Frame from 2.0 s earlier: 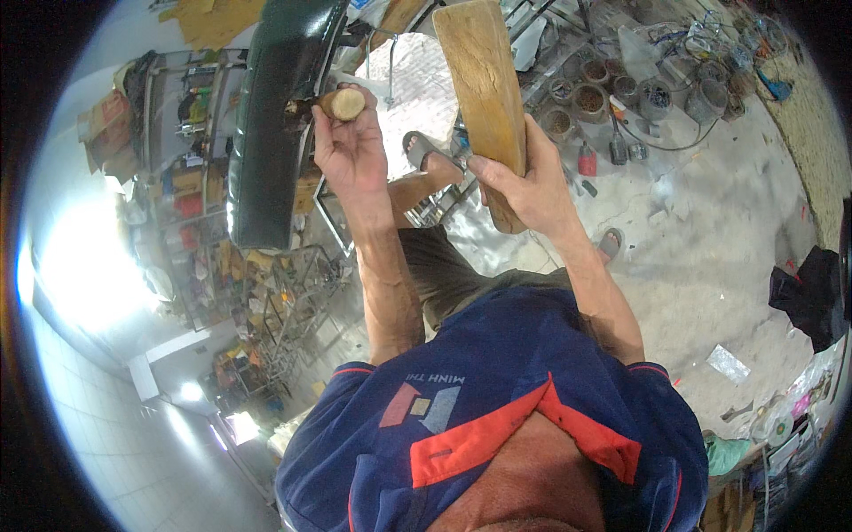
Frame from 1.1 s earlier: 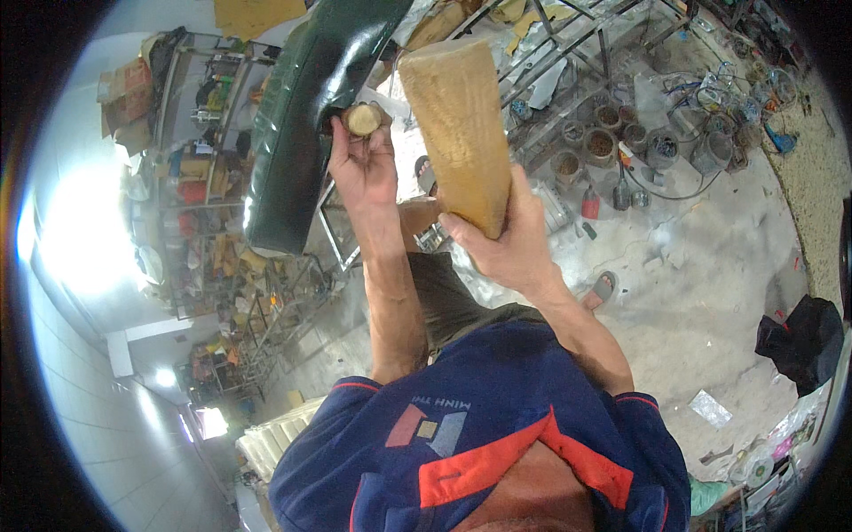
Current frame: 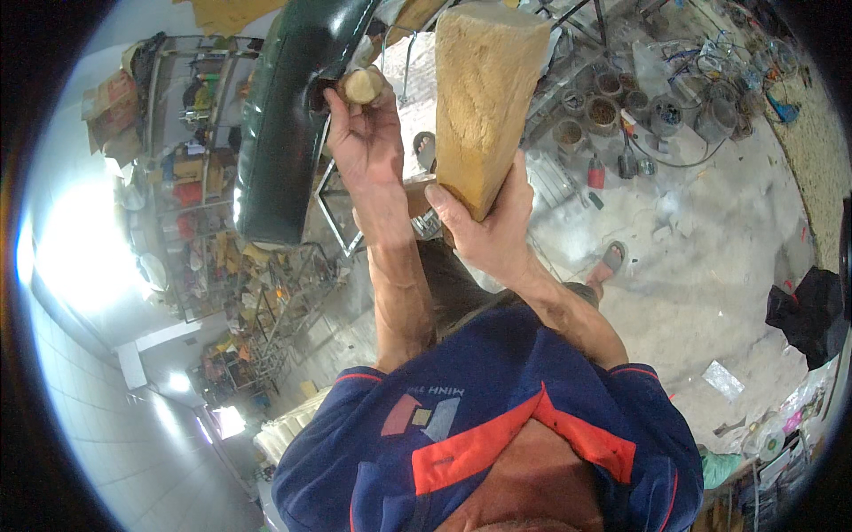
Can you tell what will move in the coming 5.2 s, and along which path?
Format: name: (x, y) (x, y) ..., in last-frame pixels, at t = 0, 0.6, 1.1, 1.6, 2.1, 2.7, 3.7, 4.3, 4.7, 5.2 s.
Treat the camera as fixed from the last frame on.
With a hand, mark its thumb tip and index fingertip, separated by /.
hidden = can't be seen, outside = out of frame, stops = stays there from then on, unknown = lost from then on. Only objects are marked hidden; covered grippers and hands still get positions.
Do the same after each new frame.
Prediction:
wooden block mallet: (482, 106) (523, 117) (491, 114) (484, 104) (423, 109) (463, 94) (479, 97) (466, 109) (465, 102) (418, 120)
wooden-handled chisel: (355, 88) (346, 89) (374, 94) (366, 88) (348, 86) (345, 92) (363, 87) (360, 91) (361, 86) (347, 91)
left hand: (323, 95)/(342, 79) (316, 98)/(337, 79) (343, 99)/(364, 85) (333, 96)/(357, 79) (322, 93)/(341, 79) (319, 100)/(335, 84) (333, 89)/(361, 76) (326, 91)/(353, 81) stops
right hand: (430, 191)/(471, 146) (412, 197)/(467, 153) (424, 208)/(478, 152) (436, 189)/(479, 149) (414, 191)/(454, 150) (406, 187)/(453, 138) (438, 186)/(478, 148) (431, 188)/(470, 151) (430, 181)/(471, 146) (416, 190)/(445, 156)

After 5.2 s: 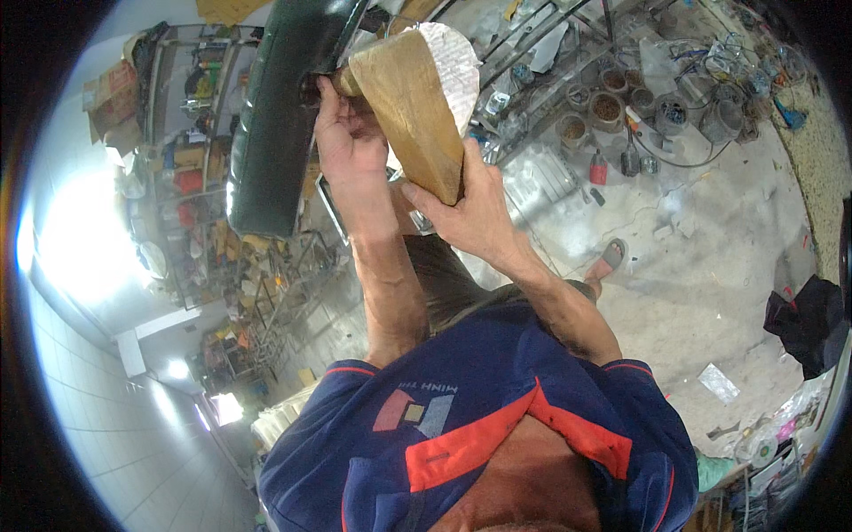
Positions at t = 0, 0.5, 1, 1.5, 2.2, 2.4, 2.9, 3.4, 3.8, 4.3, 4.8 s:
wooden block mallet: (413, 113) (426, 94) (428, 90) (489, 89) (452, 108) (446, 102) (394, 106) (434, 88) (470, 90) (408, 91) (478, 71)
wooden-handled chisel: (342, 82) (350, 78) (353, 78) (362, 75) (361, 87) (354, 81) (334, 81) (348, 89) (367, 81) (346, 74) (365, 80)
left hand: (318, 82)/(343, 70) (314, 83)/(336, 72) (321, 80)/(345, 71) (327, 81)/(351, 65) (334, 93)/(352, 75) (321, 88)/(342, 71) (321, 83)/(337, 72) (320, 92)/(332, 78) (340, 81)/(357, 72) (328, 72)/(343, 67) (334, 83)/(353, 70)
right hand: (410, 185)/(440, 151) (399, 175)/(440, 136) (421, 165)/(457, 134) (457, 166)/(492, 132) (439, 182)/(463, 142) (434, 178)/(462, 143) (404, 174)/(443, 137) (401, 176)/(449, 130) (427, 174)/(475, 133) (411, 167)/(456, 131) (438, 157)/(479, 128)

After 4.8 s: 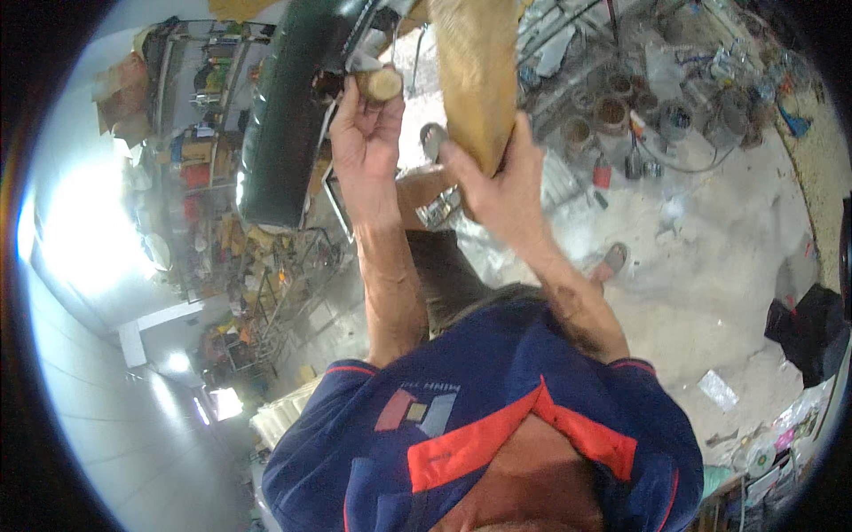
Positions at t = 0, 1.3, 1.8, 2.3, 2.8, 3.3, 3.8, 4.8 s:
wooden block mallet: (477, 77) (445, 122) (417, 115) (413, 107) (481, 112) (478, 119) (481, 128) (478, 103)
wooden-handled chisel: (371, 85) (369, 79) (353, 81) (359, 86) (379, 96) (369, 97) (373, 93) (354, 87)
left hand: (343, 87)/(361, 75) (334, 80)/(355, 68) (329, 82)/(346, 71) (328, 90)/(345, 75) (346, 96)/(372, 82) (336, 101)/(369, 82) (338, 96)/(365, 81) (324, 91)/(342, 78)
right hand: (439, 158)/(478, 131) (435, 200)/(466, 159) (411, 197)/(448, 154) (406, 183)/(445, 141) (454, 181)/(491, 146) (461, 187)/(492, 156) (467, 192)/(494, 164) (421, 187)/(458, 136)

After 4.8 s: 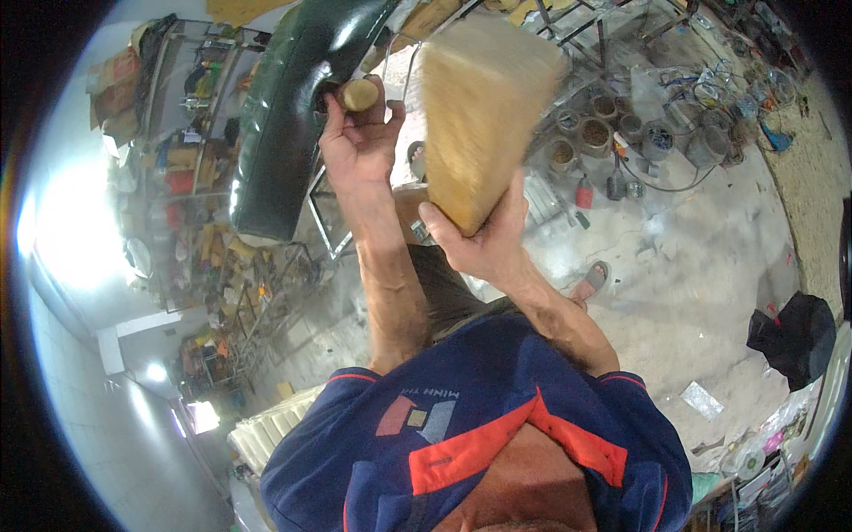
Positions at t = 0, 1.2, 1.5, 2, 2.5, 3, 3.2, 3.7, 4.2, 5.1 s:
wooden block mallet: (482, 120) (366, 76) (403, 70) (480, 113) (438, 124) (402, 118) (468, 123) (453, 102) (420, 69) (420, 94)
wooden-handled chisel: (354, 96) (336, 96) (329, 97) (331, 90) (336, 105) (336, 95) (336, 106) (344, 102) (333, 100) (341, 101)
left hand: (324, 97)/(343, 85) (337, 132)/(321, 94) (345, 109)/(323, 80) (351, 101)/(325, 77) (344, 112)/(332, 84) (353, 111)/(334, 85) (352, 114)/(330, 89) (354, 110)/(337, 84) (323, 122)/(342, 93) (300, 112)/(355, 78)
right hand: (421, 199)/(461, 150) (341, 141)/(367, 82) (364, 136)/(406, 76) (399, 192)/(439, 146) (402, 197)/(435, 154) (408, 192)/(430, 161) (424, 196)/(457, 157) (427, 171)/(455, 131) (410, 155)/(448, 103) (458, 136)/(475, 80)

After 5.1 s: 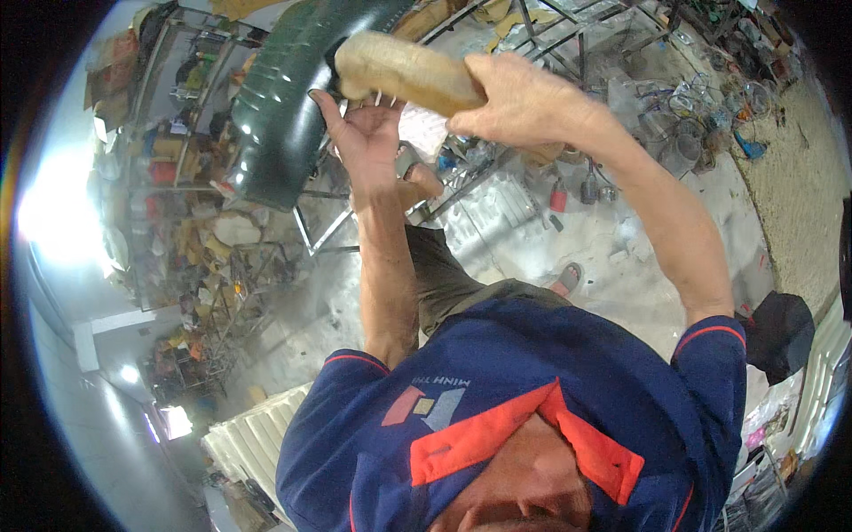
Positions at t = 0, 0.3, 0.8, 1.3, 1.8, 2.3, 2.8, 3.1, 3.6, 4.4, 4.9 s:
wooden block mallet: (423, 80) (428, 31) outside (345, 7) outside (402, 49) (411, 51) (480, 48) (425, 103) (471, 97) (414, 106)
wooden-handled chisel: (346, 86) (345, 86) (353, 100) (355, 121) (351, 116) (381, 105) (377, 98) (371, 87) (358, 87) stops
left hand: (310, 91)/(359, 69) (320, 74)/(344, 66) (343, 77)/(350, 80) (339, 107)/(344, 108) (333, 92)/(342, 101) (368, 108)/(386, 96) (352, 90)/(365, 81) (345, 85)/(364, 74) (336, 84)/(356, 78) (339, 93)/(356, 84) (330, 98)/(348, 90)
right hand: (453, 115)/(469, 73) (396, 29)/outside (346, 21)/outside (346, 14)/outside (342, 15)/outside (345, 10)/outside (361, 11)/outside (444, 31)/(475, 4) (431, 160)/(461, 124) (416, 161)/(455, 129) (415, 169)/(441, 144)

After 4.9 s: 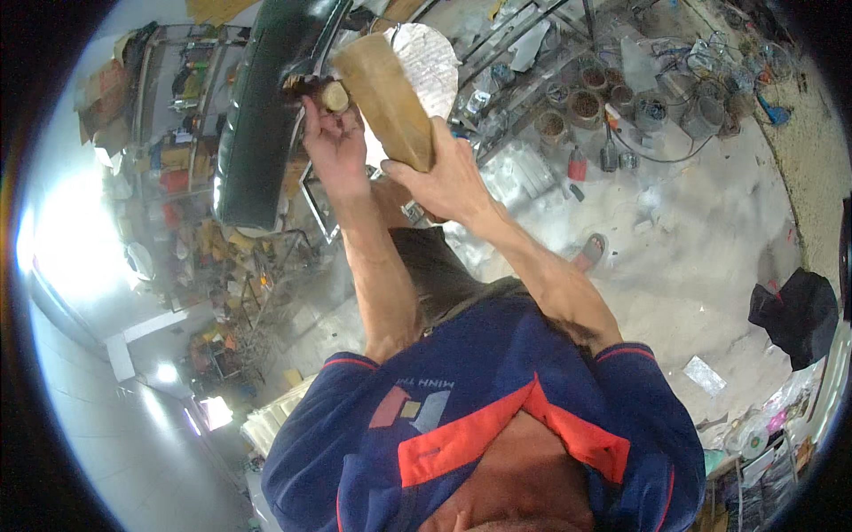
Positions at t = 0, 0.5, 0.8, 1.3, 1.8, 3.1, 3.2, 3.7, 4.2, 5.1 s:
wooden block mallet: (387, 102) (458, 97) (445, 105) (397, 110) (370, 105) (382, 109) (411, 90) (386, 109) (421, 105) (465, 110)
wooden-handled chisel: (328, 94) (354, 91) (333, 91) (333, 94) (313, 91) (327, 95) (325, 100) (322, 98) (315, 102) (358, 128)
left hand: (301, 106)/(318, 95) (329, 94)/(354, 79) (301, 104)/(325, 82) (306, 99)/(336, 79) (295, 100)/(321, 78) (307, 98)/(329, 84) (301, 108)/(322, 91) (300, 115)/(324, 94) (290, 107)/(307, 95) (335, 129)/(356, 100)
right hand: (397, 173)/(424, 140) (427, 159)/(454, 128) (415, 167)/(448, 135) (383, 183)/(421, 144) (370, 180)/(409, 138) (385, 171)/(420, 136) (382, 176)/(423, 136) (392, 178)/(421, 143) (396, 172)/(428, 144) (443, 158)/(465, 132)

